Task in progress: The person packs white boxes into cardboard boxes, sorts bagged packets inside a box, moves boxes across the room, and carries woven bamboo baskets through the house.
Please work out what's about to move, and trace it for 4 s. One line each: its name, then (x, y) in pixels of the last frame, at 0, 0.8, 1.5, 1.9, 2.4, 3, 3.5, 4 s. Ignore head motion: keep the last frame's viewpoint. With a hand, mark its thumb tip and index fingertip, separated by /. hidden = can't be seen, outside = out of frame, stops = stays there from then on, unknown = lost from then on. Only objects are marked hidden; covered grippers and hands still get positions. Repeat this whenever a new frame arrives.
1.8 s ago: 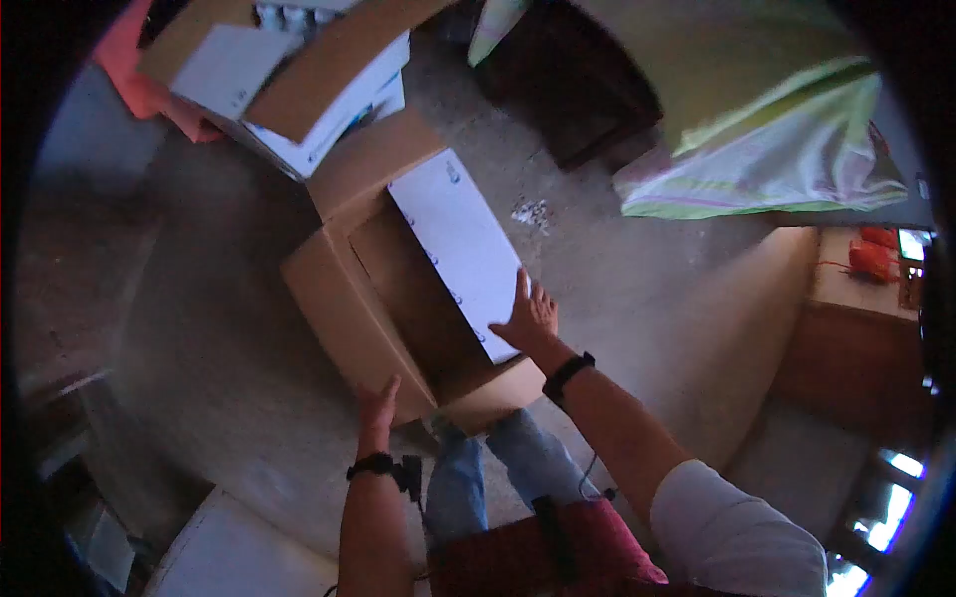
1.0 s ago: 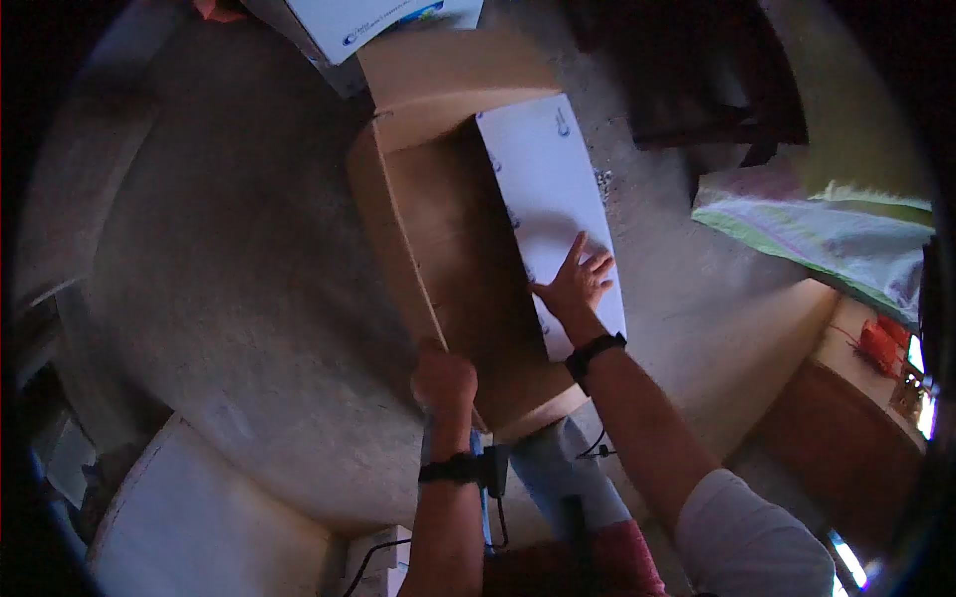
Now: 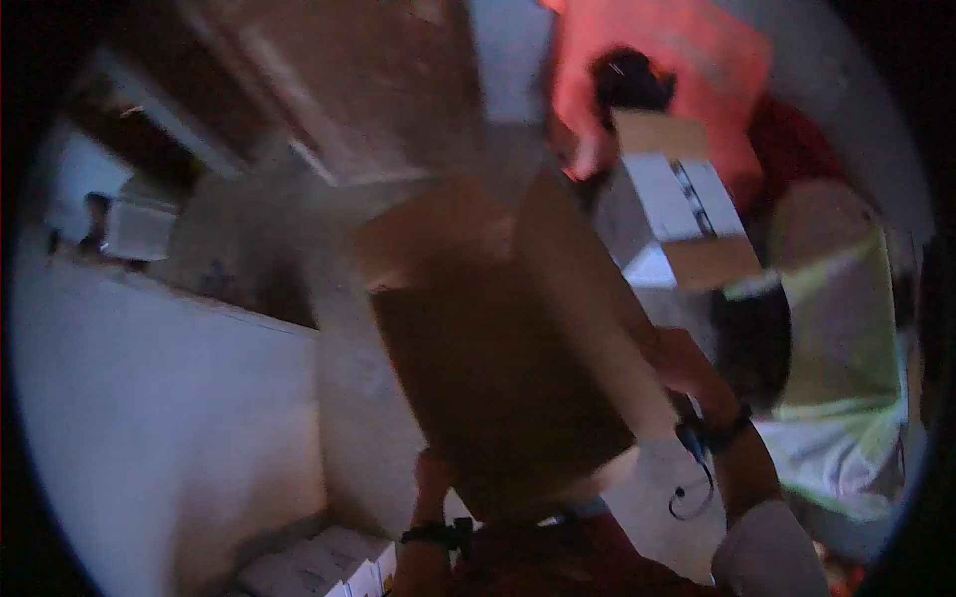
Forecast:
empty white cardboard box with brown interior: (505, 358) (341, 204) (228, 193) (193, 231) (170, 305) (187, 330) (187, 330) hidden
left hand: (451, 462)/(444, 458) (292, 268)/(291, 276) (215, 242)/(216, 248) (186, 254)/(189, 260) (161, 307)/(163, 316) (235, 266)/(239, 270) (324, 197)/(330, 203) (455, 148)/(462, 155)
right hand: (643, 351)/(650, 352) (377, 111)/(387, 111) (196, 127)/(202, 125) (174, 166)/(178, 160) (151, 250)/(152, 247) (192, 273)/(194, 273) (248, 281)/(251, 284) (349, 315)/(354, 320)

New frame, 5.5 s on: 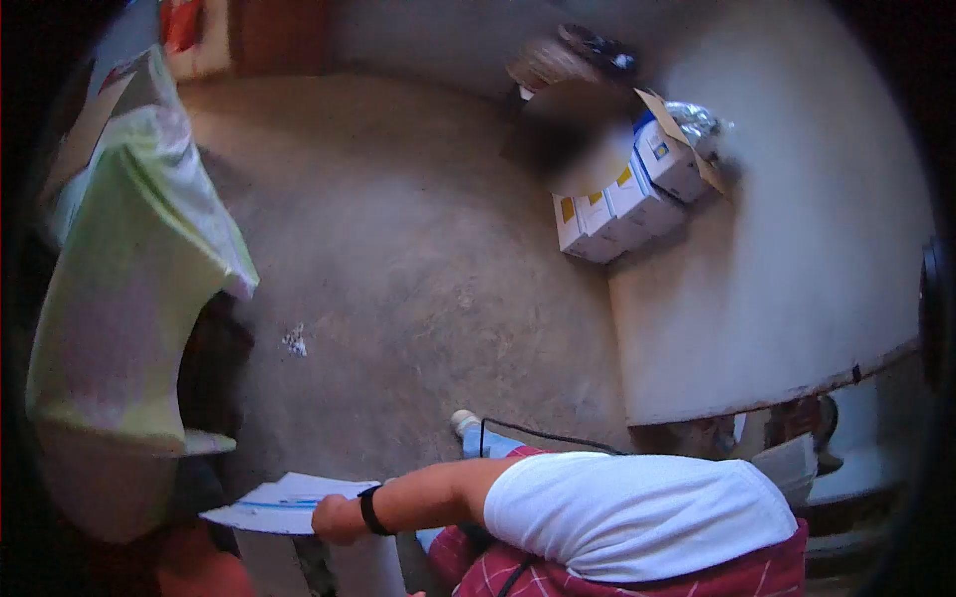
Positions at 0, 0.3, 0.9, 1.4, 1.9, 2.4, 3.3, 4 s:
white carton of bottles: (311, 549) (326, 527) (446, 417) (470, 403) (554, 388) (539, 409) (564, 406) (564, 406)
left hand: (345, 589)/(347, 588) (374, 548)/(372, 550) (435, 454)/(431, 460) (415, 405)/(415, 414) (522, 390)/(504, 398) (562, 525)/(551, 476) unknown
right hand: (348, 535)/(339, 529) (375, 496)/(374, 496) (561, 389)/(557, 393) (594, 404)/(591, 409) (687, 402)/(692, 411) (695, 501)/(685, 512) (729, 478)/(727, 489) (710, 399)/(712, 410)

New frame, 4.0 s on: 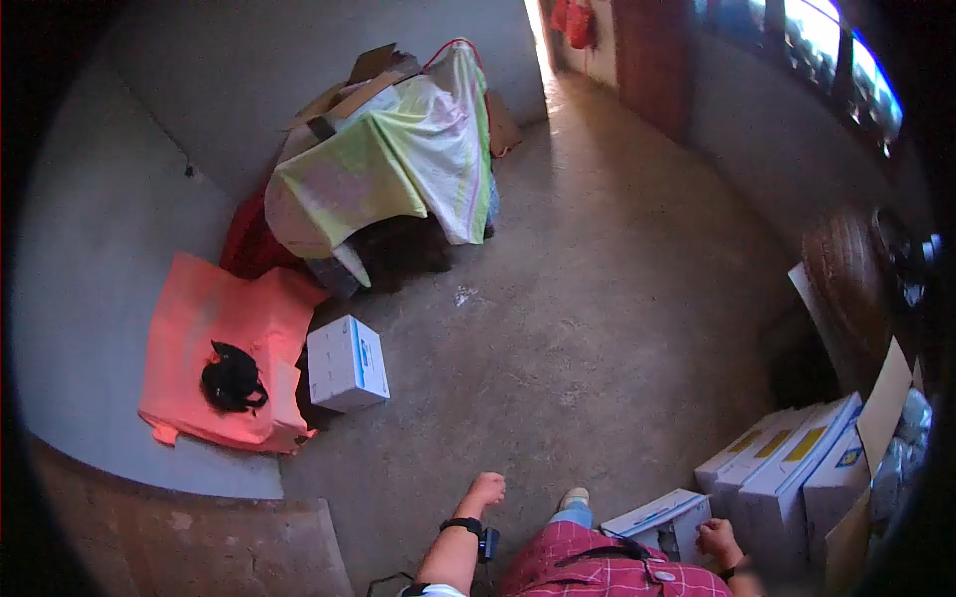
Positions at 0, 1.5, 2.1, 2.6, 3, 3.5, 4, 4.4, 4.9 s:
white carton of bottles: (660, 530) (660, 530) (660, 530) (685, 549) (676, 544) (679, 544) (670, 537) stops
left hand: (502, 483)/(505, 483) (515, 477)/(516, 473) (569, 493)/(571, 490) (634, 521)/(640, 510) (661, 559)/(683, 553) (654, 557)/(663, 555) (593, 484)/(592, 478) (534, 502)/(534, 496) (413, 538)/(414, 535)
right hand: (700, 528)/(699, 535) (697, 580)/(694, 579) outside outside (682, 585)/(690, 585) (666, 565)/(680, 562) (683, 565)/(685, 564) (659, 529)/(658, 525) (605, 473)/(602, 473)

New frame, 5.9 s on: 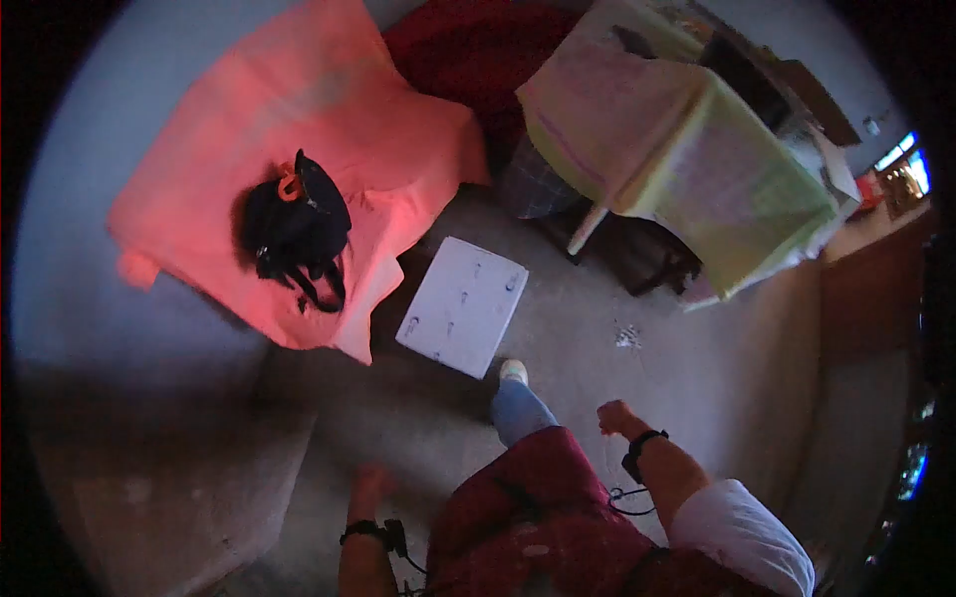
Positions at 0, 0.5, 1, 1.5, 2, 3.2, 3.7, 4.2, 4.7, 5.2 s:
sealed white carton with blue logos: (462, 306) (472, 322) (477, 336) (480, 358) (477, 363) (477, 385) (482, 384) (483, 385) (485, 392) (477, 389)
left hand: (385, 470)/(388, 472) (405, 324)/(409, 334) (399, 336)/(405, 338) (400, 336)/(406, 337) (412, 334)/(406, 336) (401, 330)/(398, 334) (405, 327)/(401, 327) (413, 324)/(409, 322) (398, 339)/(394, 338) (404, 320)/(406, 323)
right hand: (604, 429)/(604, 423) (511, 256)/(520, 254) (498, 254)/(508, 261) (518, 284)/(528, 294) (534, 305)/(541, 307) (525, 350)/(531, 351) (524, 323)/(525, 328) (534, 322)/(527, 332) (541, 325)/(536, 335) (539, 329)/(532, 343)

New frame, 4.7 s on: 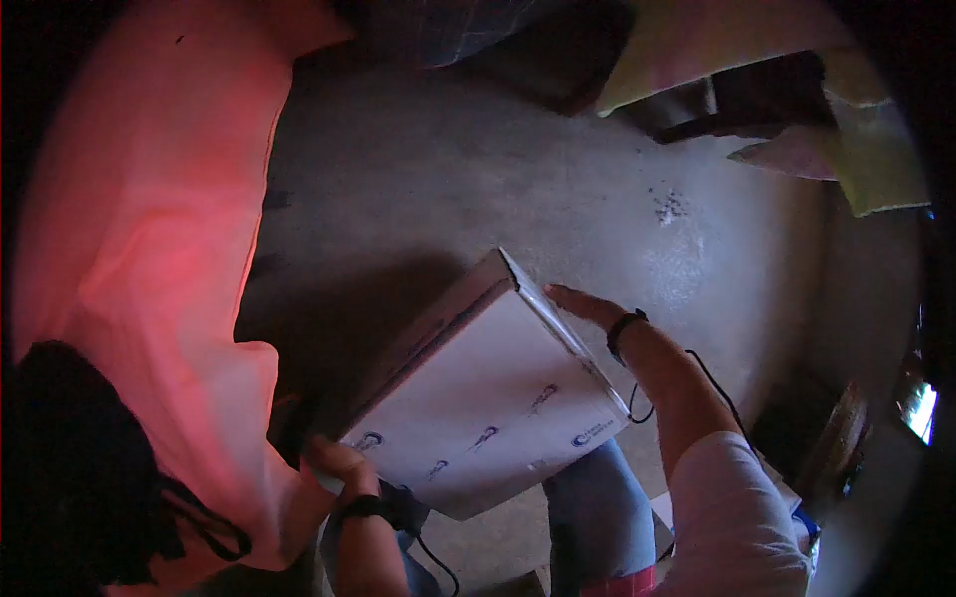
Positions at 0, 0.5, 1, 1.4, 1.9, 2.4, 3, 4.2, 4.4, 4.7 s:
sealed white carton with blue logos: (485, 385) (483, 390) (478, 416) (521, 426) (565, 409) (763, 426) (749, 507) (719, 536) (731, 543) (754, 539)
left hand: (324, 441)/(317, 437) (307, 441)/(313, 430) (326, 464)/(342, 451) (318, 437)/(345, 416) (496, 188)/(496, 205) (849, 280)/(821, 278) (789, 497)/(783, 486) (766, 522)/(766, 514) (783, 499)/(779, 491) (793, 466)/(784, 460)
right hand: (545, 288)/(537, 298) (540, 289)/(530, 304) (556, 326)/(559, 332) (625, 356)/(621, 364) (632, 401)/(594, 409) (748, 491)/(719, 481) (680, 564)/(676, 546) (668, 551)/(665, 533) (691, 570)/(690, 547) (713, 574)/(702, 551)

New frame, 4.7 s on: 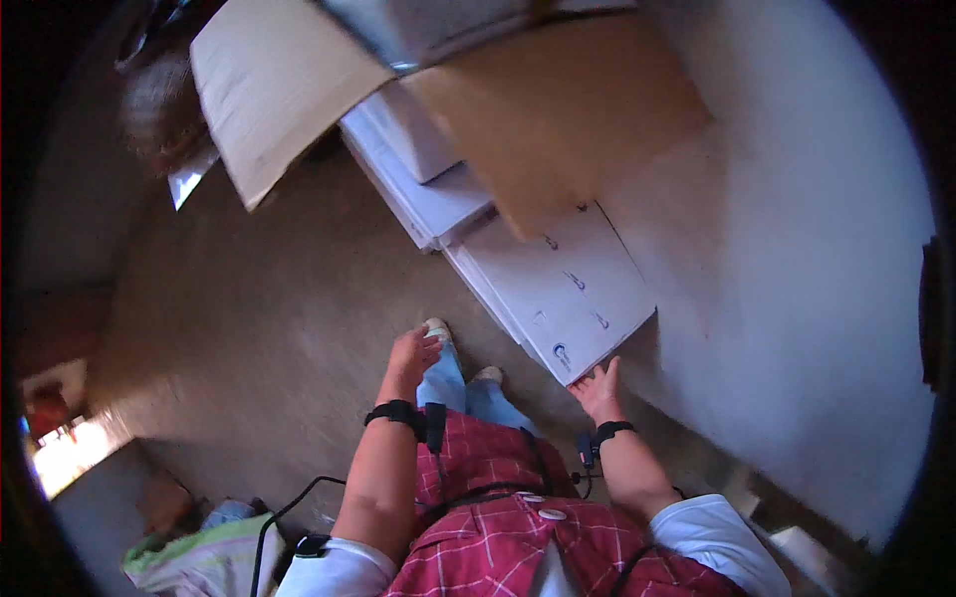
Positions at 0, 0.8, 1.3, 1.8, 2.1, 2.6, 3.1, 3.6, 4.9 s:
sealed white carton with blue logos: (556, 291) (545, 275) (551, 278) (554, 290) (554, 290) (554, 290) (554, 290) (554, 290) hidden
left hand: (422, 326)/(428, 329) (391, 312)/(401, 312) (390, 316)/(399, 315) (393, 417)/(398, 411) (404, 465)/(411, 461) (405, 402)/(412, 394) (405, 481)/(411, 478) (372, 536)/(373, 533) unknown
right hand: (617, 356)/(589, 361) (608, 322)/(598, 361) (632, 308)/(617, 334) (626, 312)/(620, 330) (616, 322)/(621, 333) (629, 324)/(632, 334) (611, 327)/(616, 336) (549, 329)/(554, 331) (203, 307)/(207, 306)

